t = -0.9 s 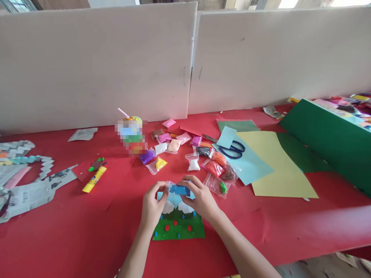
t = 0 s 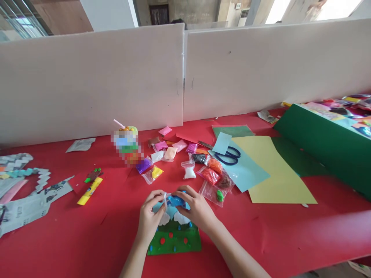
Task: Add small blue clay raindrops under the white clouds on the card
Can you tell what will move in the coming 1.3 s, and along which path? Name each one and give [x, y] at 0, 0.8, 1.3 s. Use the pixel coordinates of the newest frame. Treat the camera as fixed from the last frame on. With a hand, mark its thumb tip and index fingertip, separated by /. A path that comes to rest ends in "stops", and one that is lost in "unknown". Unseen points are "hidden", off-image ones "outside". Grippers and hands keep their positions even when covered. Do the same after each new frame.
small bag of blue clay: [175, 201] [188, 189] [197, 181]
small bag of yellow clay: [154, 174] [157, 171] [185, 186]
left hand: [167, 200]/[168, 200] [152, 173]/[150, 175] [189, 194]/[178, 202]
right hand: [177, 205]/[171, 195] [189, 188]/[183, 180] [180, 200]/[185, 202]

